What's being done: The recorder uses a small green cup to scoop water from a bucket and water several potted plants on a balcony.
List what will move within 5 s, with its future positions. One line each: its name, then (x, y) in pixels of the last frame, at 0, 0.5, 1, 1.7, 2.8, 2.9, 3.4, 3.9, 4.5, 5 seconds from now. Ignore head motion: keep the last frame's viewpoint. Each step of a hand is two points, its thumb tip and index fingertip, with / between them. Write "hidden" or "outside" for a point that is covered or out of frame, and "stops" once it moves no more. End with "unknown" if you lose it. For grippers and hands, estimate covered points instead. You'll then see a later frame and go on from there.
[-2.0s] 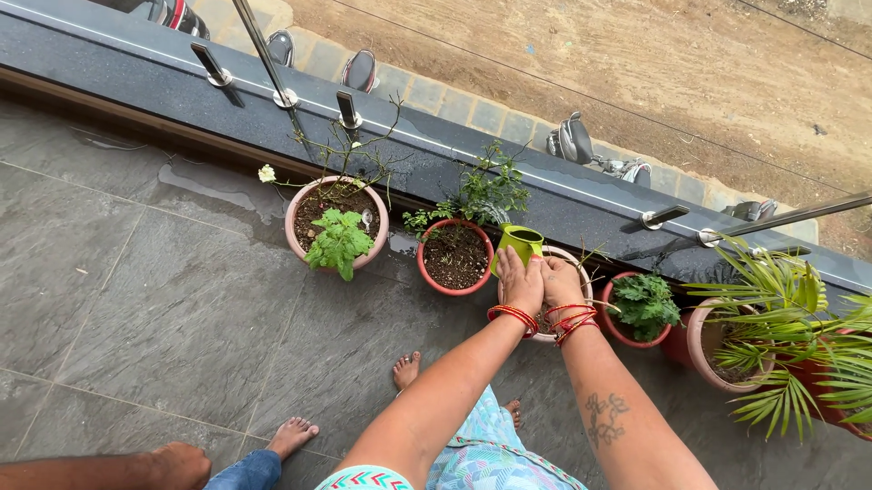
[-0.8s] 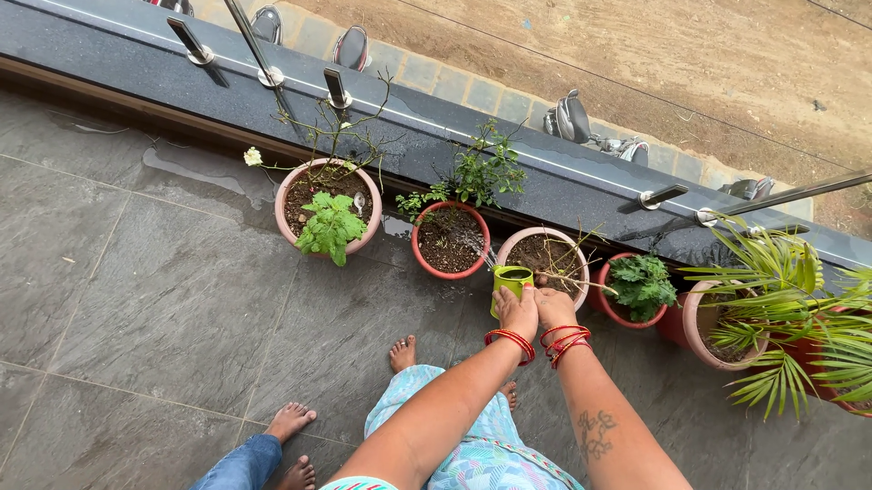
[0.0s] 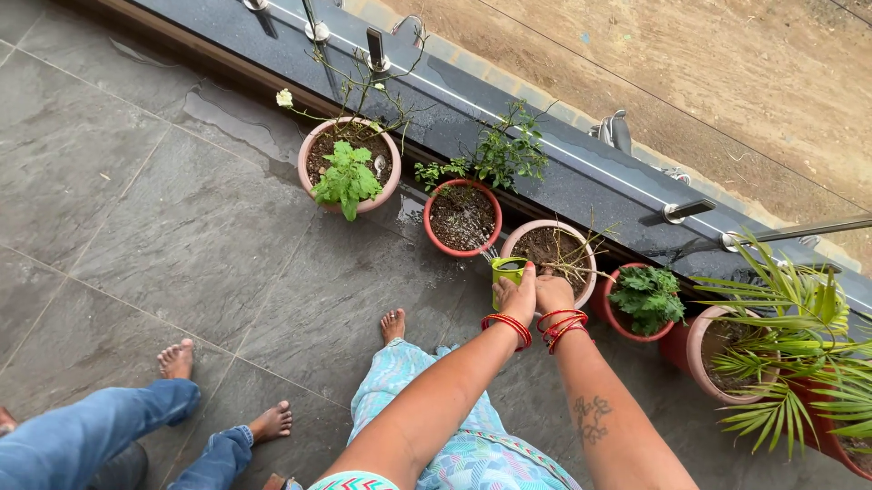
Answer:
small green watering can: (510, 276) (544, 271) (530, 282) (572, 248) (634, 271) (655, 276) (688, 299) (646, 323) (640, 287) (671, 330)
left hand: (528, 264)/(497, 278) (573, 269)/(530, 281) (566, 278)/(517, 293) (604, 252)/(556, 254) (699, 288)/(616, 271) (720, 294)/(635, 275) (772, 324)/(679, 297) (718, 337)/(637, 324) (707, 310)/(628, 292) (743, 352)/(661, 328)
right hand: (533, 288)/(530, 287) (559, 274)/(565, 279) (544, 283)/(556, 290) (584, 251)/(590, 253) (654, 275)/(652, 286) (674, 281)/(669, 292) (708, 305)/(704, 314) (666, 328)/(664, 328) (664, 296)/(663, 296) (693, 334)/(693, 337)

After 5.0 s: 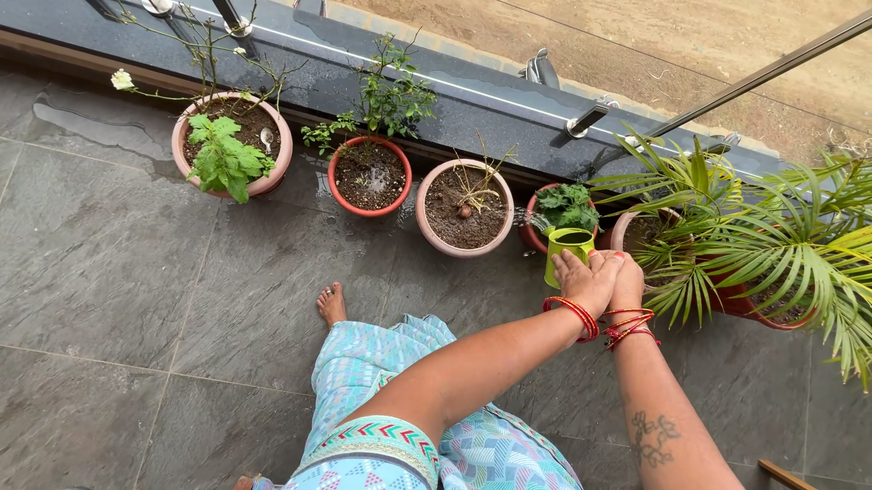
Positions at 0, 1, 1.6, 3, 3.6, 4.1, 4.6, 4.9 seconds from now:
small green watering can: (568, 252) (537, 239) (573, 249) (593, 229) (584, 226) (523, 232) (504, 226) (496, 232)
left hand: (618, 252)/(558, 250) (596, 252)/(531, 243) (645, 279)/(569, 252) (674, 278)/(588, 231) (668, 272)/(582, 227) (605, 253)/(523, 232) (582, 245)/(503, 227) (570, 246)/(495, 234)
right hand: (592, 253)/(595, 258) (570, 243)/(569, 244) (607, 253)/(602, 267) (623, 235)/(616, 252) (616, 233)/(611, 249) (556, 229)/(548, 242) (535, 223)/(535, 243) (525, 228)/(524, 243)

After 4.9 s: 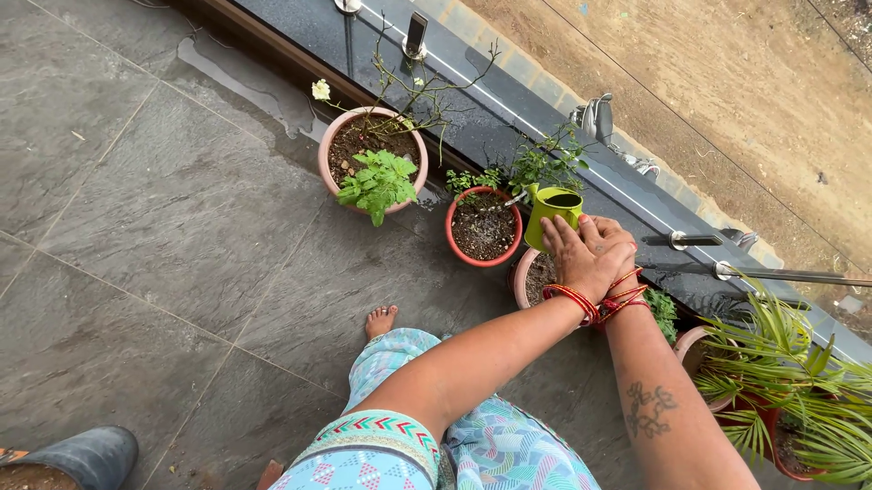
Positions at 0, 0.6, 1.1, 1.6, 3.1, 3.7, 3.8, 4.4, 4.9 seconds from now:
small green watering can: (553, 215) (526, 227) (511, 232) (534, 239) (540, 191) (523, 140) (523, 115) (723, 289) outside
left hand: (630, 242)/(550, 216) (596, 245)/(524, 227) (568, 248)/(504, 230) (592, 258)/(528, 236) (597, 207)/(533, 193) (545, 166)/(518, 141) (531, 142)/(518, 116) (700, 306)/(713, 280) outside
right hand: (581, 218)/(573, 232) (554, 228)/(552, 236) (538, 236)/(539, 250) (557, 243)/(555, 251) (619, 229)/(545, 193) (540, 175)/(538, 170) (532, 157)/(529, 156) (695, 311)/(687, 308) outside

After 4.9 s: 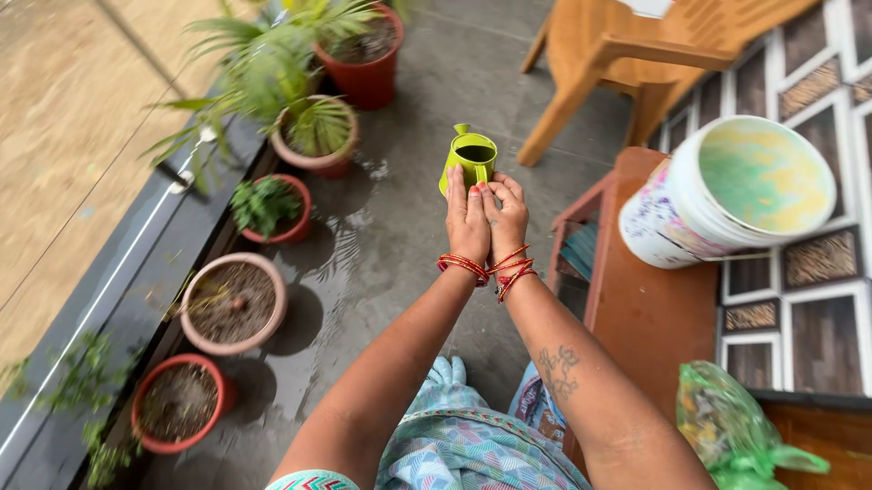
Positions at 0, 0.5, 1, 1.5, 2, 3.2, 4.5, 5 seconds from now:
small green watering can: (469, 162) (732, 148) (822, 213) (732, 262) (706, 296) (718, 295) (698, 268) (735, 227)
white paint-stained bucket: (729, 193) (729, 193) (729, 193) (781, 239) (757, 274) (742, 303) (744, 290) (771, 227)
left hand: (473, 189)/(456, 165) (732, 176)/(719, 149) (822, 239)/(810, 212) (780, 311)/(780, 296) (729, 351)/(724, 351) (685, 372)/(707, 348) (695, 346)/(704, 336) (744, 298)/(740, 290)
right hand: (481, 188)/(480, 189) (735, 181)/(729, 180) (839, 228)/(828, 232) (737, 265)/(738, 277) (709, 306)/(709, 307) (725, 321)/(756, 301) (705, 291)/(697, 291) (742, 251)/(733, 253)

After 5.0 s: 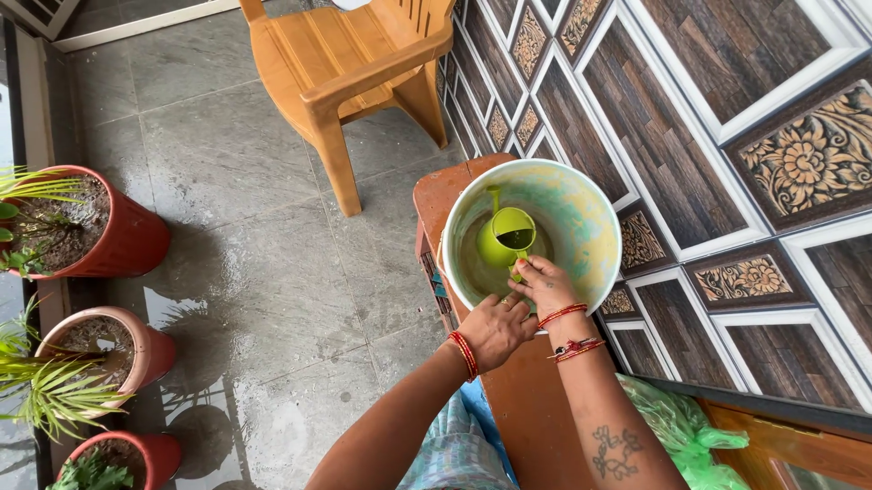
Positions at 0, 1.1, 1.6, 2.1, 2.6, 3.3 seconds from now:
small green watering can: (507, 237) (567, 237) (586, 243) (544, 222) (228, 286) outside
white paint-stained bucket: (529, 240) (564, 251) (564, 251) (564, 251) (564, 251) hidden
left hand: (529, 336)/(524, 326) (612, 316)/(549, 237) (607, 289)/(569, 233) (548, 252)/(522, 209) (251, 308)/(218, 283) outside
right hand: (522, 262)/(516, 265) (579, 273)/(572, 264) (589, 268)/(569, 242) (542, 248)/(529, 240) (252, 302)/(250, 310) outside

